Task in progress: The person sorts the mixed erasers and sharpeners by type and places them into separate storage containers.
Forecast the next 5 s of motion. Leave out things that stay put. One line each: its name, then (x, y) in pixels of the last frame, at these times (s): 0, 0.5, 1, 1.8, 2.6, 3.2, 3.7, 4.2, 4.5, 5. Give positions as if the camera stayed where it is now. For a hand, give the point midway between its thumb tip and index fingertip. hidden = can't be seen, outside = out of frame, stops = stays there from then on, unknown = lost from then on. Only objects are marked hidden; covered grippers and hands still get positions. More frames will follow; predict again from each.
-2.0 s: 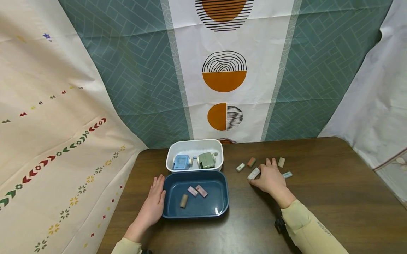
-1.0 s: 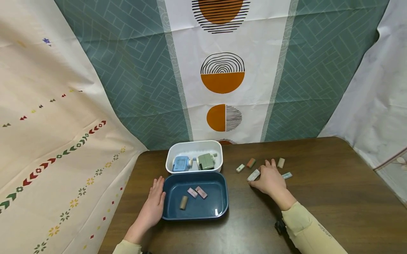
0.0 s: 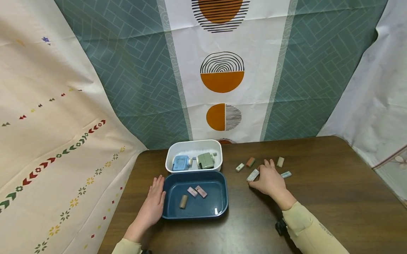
large white eraser: (253, 175) (253, 176) (252, 175) (251, 172) (246, 173) (236, 175) (222, 184) (216, 189) (212, 188) (215, 190)
right hand: (252, 178) (252, 179) (251, 177) (250, 173) (246, 174) (235, 177) (220, 185) (213, 191) (209, 190) (209, 188)

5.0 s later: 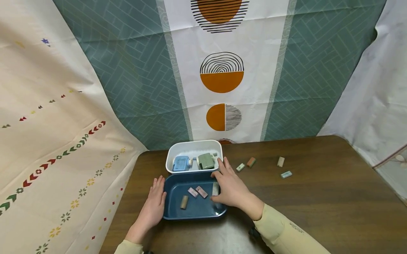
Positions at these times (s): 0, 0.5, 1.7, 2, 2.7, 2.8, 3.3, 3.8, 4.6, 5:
right hand: (209, 188) (212, 186) (236, 175) (247, 173) (272, 172) (275, 171) (289, 173) (288, 177) stops

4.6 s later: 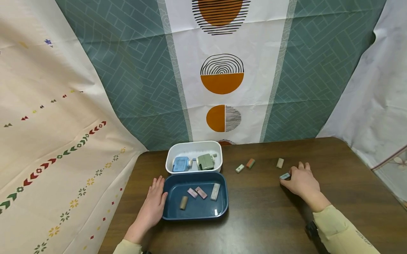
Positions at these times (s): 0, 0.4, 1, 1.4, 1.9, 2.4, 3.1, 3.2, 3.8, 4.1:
light blue eraser: (285, 176) (285, 177) (285, 177) (284, 177) (284, 174) (276, 173) (264, 171) (262, 171) (245, 175) (232, 183)
right hand: (286, 180) (286, 180) (285, 180) (285, 180) (284, 178) (276, 176) (263, 174) (261, 175) (245, 179) (232, 186)

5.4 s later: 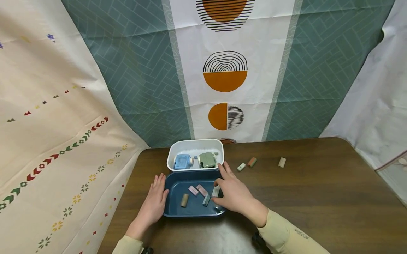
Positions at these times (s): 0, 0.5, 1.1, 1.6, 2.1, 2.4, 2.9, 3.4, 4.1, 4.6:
right hand: (211, 193) (214, 189) (223, 181) (239, 177) (257, 174) (268, 171) (281, 166) stops

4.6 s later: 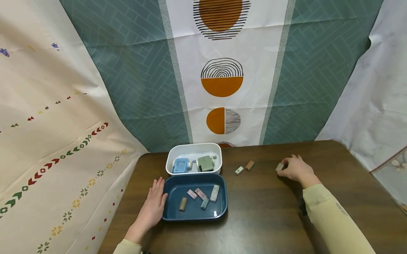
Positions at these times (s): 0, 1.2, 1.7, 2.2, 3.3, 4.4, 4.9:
beige eraser: (280, 167) (280, 169) (271, 167) (258, 168) (235, 173) (203, 194) (196, 204)
right hand: (279, 169) (280, 172) (270, 170) (257, 170) (234, 176) (201, 196) (194, 199)

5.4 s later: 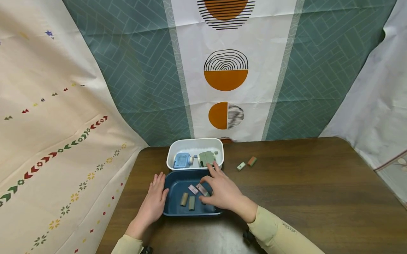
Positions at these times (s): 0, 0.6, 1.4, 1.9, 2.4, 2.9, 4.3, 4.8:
right hand: (199, 191) (204, 181) (221, 174) (232, 171) (246, 167) (254, 167) (253, 161) (254, 166)

